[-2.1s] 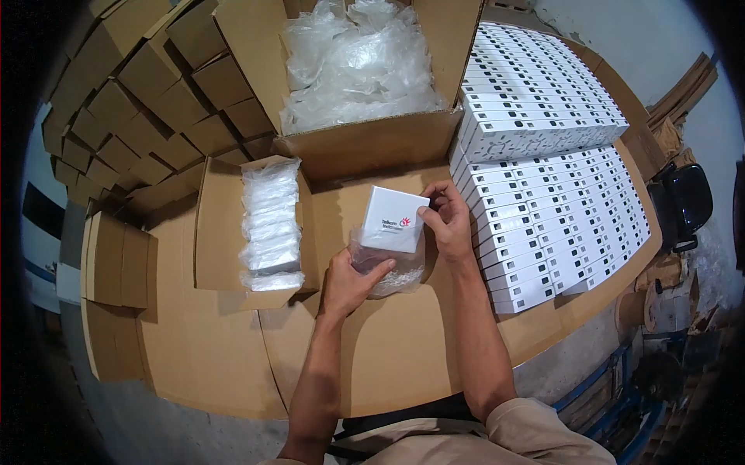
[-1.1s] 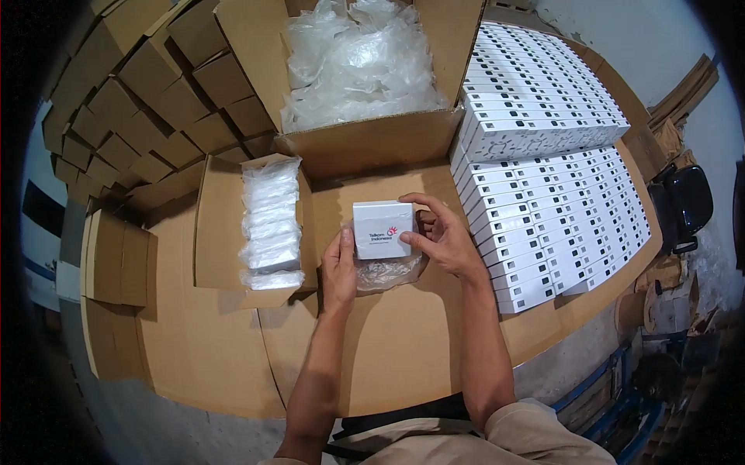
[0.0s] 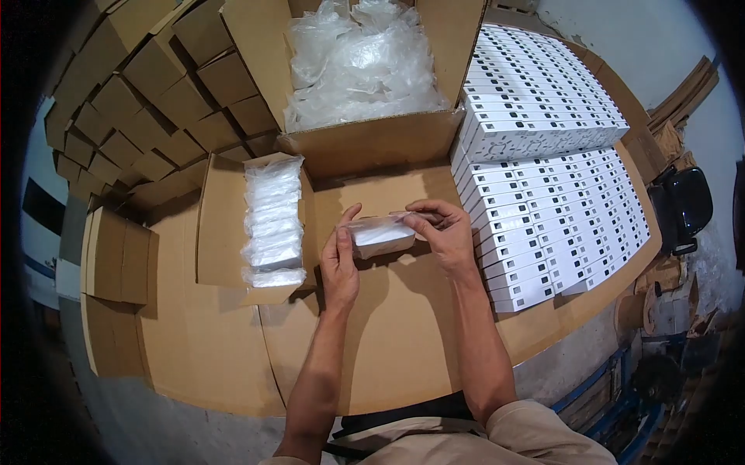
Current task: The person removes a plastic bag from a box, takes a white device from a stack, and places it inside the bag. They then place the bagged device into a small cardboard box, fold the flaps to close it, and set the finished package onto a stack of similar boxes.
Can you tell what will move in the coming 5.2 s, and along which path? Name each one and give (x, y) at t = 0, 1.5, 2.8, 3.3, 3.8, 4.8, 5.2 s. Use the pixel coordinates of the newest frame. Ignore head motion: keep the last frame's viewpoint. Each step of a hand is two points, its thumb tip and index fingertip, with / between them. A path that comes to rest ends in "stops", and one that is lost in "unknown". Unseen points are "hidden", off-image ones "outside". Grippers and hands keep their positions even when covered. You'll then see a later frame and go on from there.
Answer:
small white device box: (382, 237) (388, 239) (391, 233) (391, 237) (390, 233) (284, 254) (268, 263)
clear plastic bag: (382, 232) (383, 235) (385, 230) (389, 235) (386, 234) (276, 255) (264, 263)
left hand: (340, 228)/(356, 211) (364, 227)/(355, 233) (388, 250)/(388, 233) (379, 242)/(371, 226) (383, 256)/(348, 220) (374, 370)/(349, 335) (373, 370)/(349, 336)
right hand: (406, 218)/(404, 205) (404, 228)/(408, 223) (403, 238)/(402, 220) (405, 239)/(402, 217) (408, 237)/(405, 218) (317, 269)/(310, 247) (309, 275)/(275, 258)

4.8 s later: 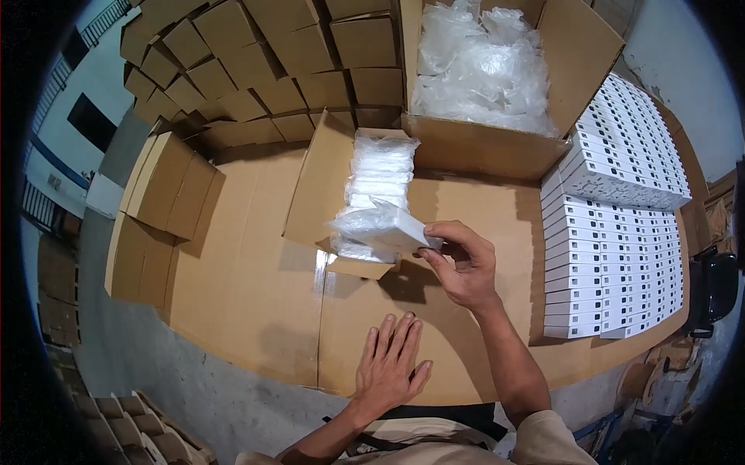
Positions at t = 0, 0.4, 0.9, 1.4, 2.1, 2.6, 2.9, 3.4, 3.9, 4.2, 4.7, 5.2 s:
small white device box: (393, 231) (375, 236) (359, 235) (359, 238) hidden hidden hidden hidden hidden hidden hidden hidden
clear plastic bag: (384, 230) (371, 235) (355, 235) (356, 237) hidden hidden hidden hidden hidden hidden hidden hidden
small cardboard box of bagged devices: (359, 195) (359, 195) (359, 195) (359, 195) (359, 195) (362, 195) (384, 216) (437, 265) (444, 270) (444, 270) (451, 296) (450, 298)
left hand: (428, 364)/(417, 325) (427, 364)/(415, 326) (427, 361)/(416, 323) (428, 363)/(415, 324) (405, 280)/(331, 259) (397, 243)/(331, 240) (389, 282)/(334, 250) (391, 321)/(370, 254) (407, 329)/(376, 263) (404, 330)/(383, 275) (410, 333)/(391, 276) (398, 332)/(385, 308)
right hand: (421, 254)/(426, 232) (411, 258)/(389, 234) (390, 261)/(363, 231) (379, 281)/(368, 234) (467, 319)/(459, 298) (477, 362)/(476, 338) (480, 358)/(494, 318) (482, 333)/(517, 280) (475, 326)/(515, 283) (477, 319)/(507, 306) (469, 333)/(483, 328) (469, 346)/(480, 336)

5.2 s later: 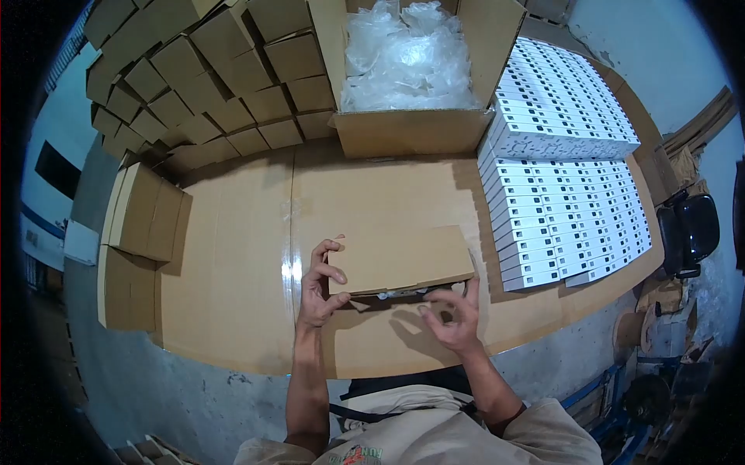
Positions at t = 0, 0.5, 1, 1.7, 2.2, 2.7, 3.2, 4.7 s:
small cardboard box of bagged devices: (399, 265) (402, 264) (396, 266) (398, 264) (403, 264) (397, 263) (305, 222) (150, 303)
left hand: (354, 299)/(340, 281) (353, 300)/(341, 287) (380, 299)/(358, 288) (395, 298)/(372, 293) (387, 296)/(365, 292) (374, 301)/(354, 259) (299, 271)/(259, 243) (156, 328)/(136, 335)
right hand: (424, 305)/(431, 293) (459, 281)/(461, 272) (419, 301)/(413, 296) (412, 297)/(415, 293) (440, 286)/(443, 283) (462, 290)/(473, 268) (475, 299)/(479, 275) (460, 299)/(473, 278)

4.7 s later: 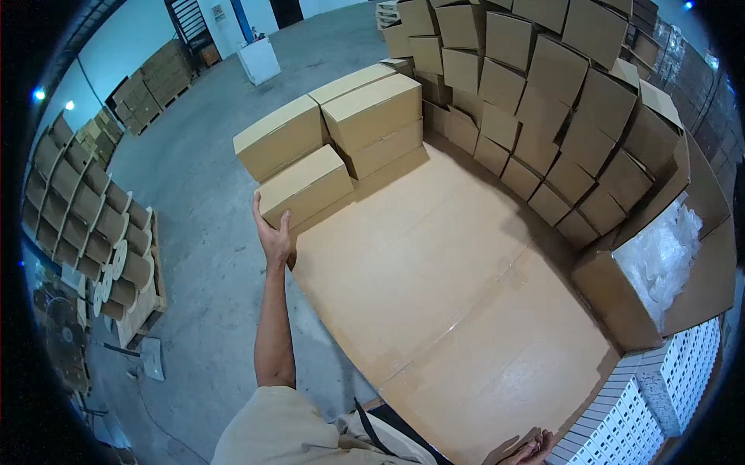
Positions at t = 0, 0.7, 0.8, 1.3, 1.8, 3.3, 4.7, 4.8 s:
empty small cardboard box: (658, 120) (658, 120) (658, 120) (658, 120) (658, 120) (669, 118) (615, 300) (585, 317)
left hand: (286, 212)/(259, 193) (292, 205)/(263, 189) (290, 205)/(263, 188) (312, 214)/(282, 196) (483, 185)/(484, 159) (688, 67)/(685, 68) (486, 334)/(523, 317) (459, 342)/(492, 329)
right hand: (531, 442)/(546, 435) (529, 443)/(544, 435) (529, 442)/(544, 435) (530, 441)/(543, 434) (528, 442)/(546, 436) (544, 446)/(551, 441) (629, 372)/(658, 347) (627, 351)/(653, 324)

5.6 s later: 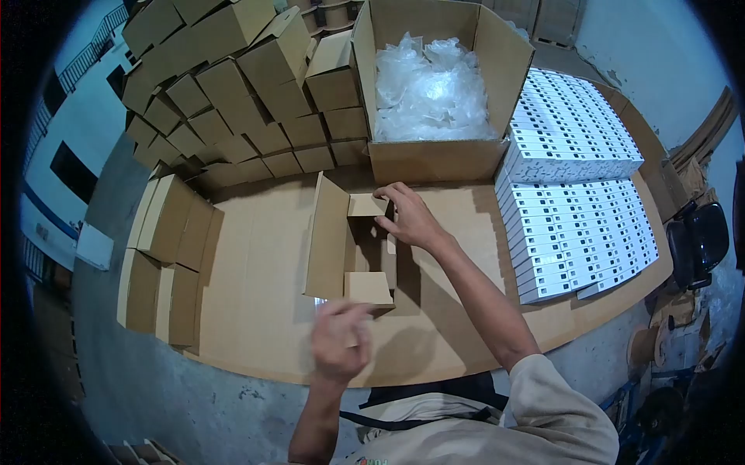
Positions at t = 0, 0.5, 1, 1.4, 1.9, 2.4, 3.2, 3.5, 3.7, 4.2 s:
empty small cardboard box: (355, 246) (354, 244) (355, 248) (348, 226) (345, 212) stops
left hand: (359, 324)/(360, 303) (387, 340)/(386, 318) (383, 323)/(331, 305) (388, 280)/(344, 267) (383, 262)/(343, 253) (409, 313)/(390, 284) (437, 232)/(428, 215) stops
right hand: (379, 220)/(379, 196) (380, 189)/(386, 189) (384, 240)/(401, 220) (390, 213)/(398, 204) (409, 223)/(417, 217) (422, 251)/(426, 238) (597, 310)/(611, 289) (599, 310)/(614, 284) (601, 312)/(614, 290) (601, 317)/(611, 301)

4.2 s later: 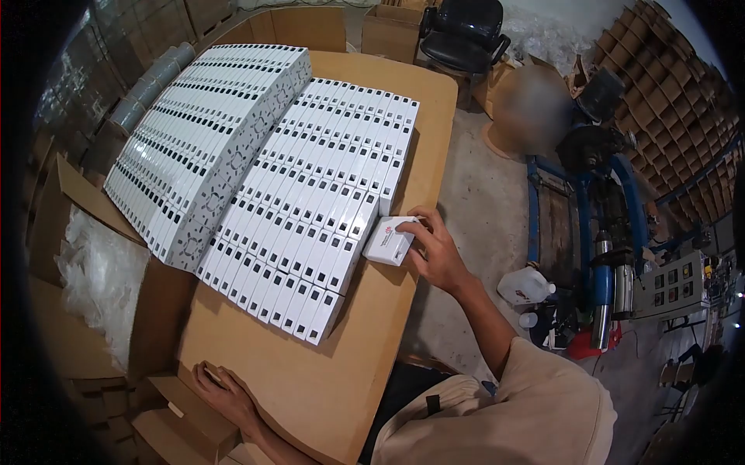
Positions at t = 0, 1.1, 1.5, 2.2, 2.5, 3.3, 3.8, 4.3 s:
small white device box: (390, 239) (219, 361) (191, 345) (195, 345) (194, 346) (186, 355) stops
left hand: (216, 370)/(200, 366) (194, 382)/(190, 372) (182, 369)/(178, 359) (196, 369)/(182, 362) (199, 371)/(178, 362) (93, 273)/(85, 271) (89, 264)/(83, 258) (63, 253)/(61, 249)
right hand: (413, 249)/(402, 230) (214, 377)/(204, 364) (194, 355)/(184, 348) (205, 341)/(191, 326) (210, 338)/(189, 324) (211, 332)/(195, 314) stops

